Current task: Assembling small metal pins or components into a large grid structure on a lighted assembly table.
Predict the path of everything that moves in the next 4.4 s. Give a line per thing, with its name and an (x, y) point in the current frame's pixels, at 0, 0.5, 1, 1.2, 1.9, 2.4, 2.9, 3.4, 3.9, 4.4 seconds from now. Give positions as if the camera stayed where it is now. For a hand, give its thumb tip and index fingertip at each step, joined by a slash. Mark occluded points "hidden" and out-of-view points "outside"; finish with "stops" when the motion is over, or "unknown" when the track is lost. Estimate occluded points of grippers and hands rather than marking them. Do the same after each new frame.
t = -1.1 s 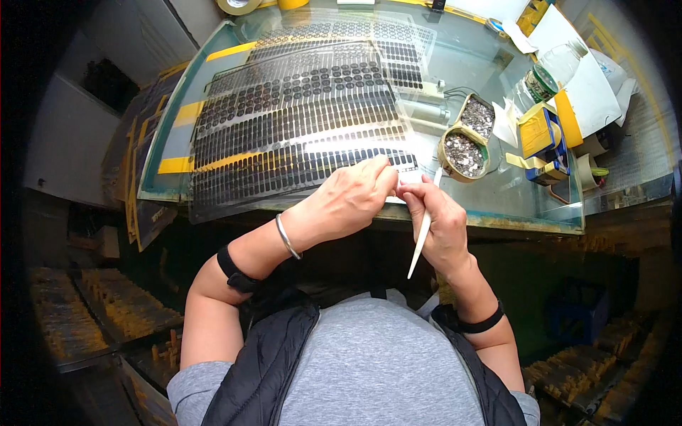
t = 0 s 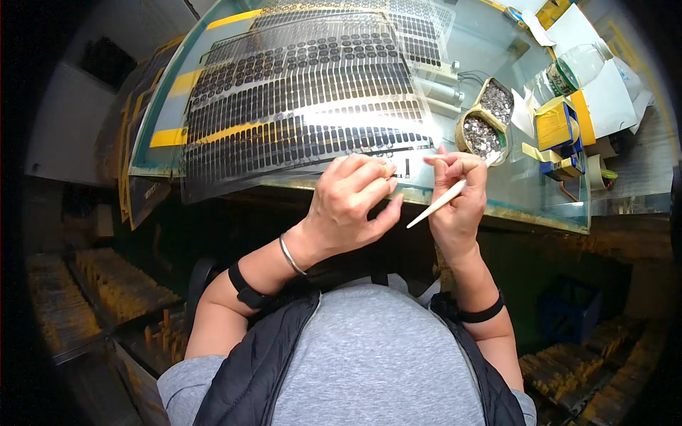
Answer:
white pen-shaped craft knife: (450, 194) (447, 189) (446, 189) (446, 188) (480, 202) (567, 265) (567, 275) (469, 116) (457, 102) (457, 102)
white tissue paper: (523, 112) (523, 112) (523, 112) (523, 112) (523, 112) (523, 112) (523, 112) (523, 112) (516, 112) (533, 100)
left hand: (392, 198)/(391, 187) (395, 189)/(399, 176) (397, 181)/(397, 172) (397, 179)/(396, 169) (367, 183)/(373, 173) (343, 165)/(347, 166) (354, 179)/(360, 171) (369, 181)/(376, 171) stops
right hand: (434, 162)/(446, 169) (420, 168)/(433, 169) (419, 170)/(432, 168) (418, 173)/(430, 166) (444, 172)/(457, 170) (567, 245)/(567, 252) (574, 255)/(578, 251) (466, 110)/(452, 88) (517, 137)/(523, 117) (548, 120)/(541, 119)

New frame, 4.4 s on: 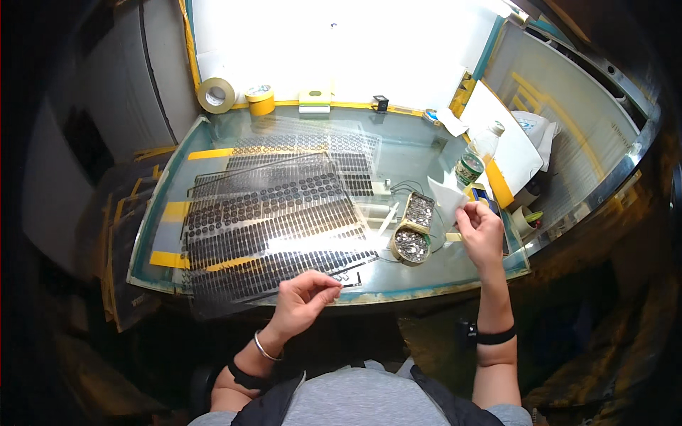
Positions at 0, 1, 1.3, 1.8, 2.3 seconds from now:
white tissue paper: (447, 199) (390, 280) (391, 280) (402, 282) (502, 129)
left hand: (336, 291)/(339, 285) (370, 291)/(377, 281) (367, 290)/(376, 283) (370, 293)/(377, 286) (330, 294)/(333, 287)
right hand: (461, 209)/(456, 210) (392, 290)/(385, 264) (389, 295)/(387, 270) (394, 294)/(385, 277) (501, 132)/(501, 121)

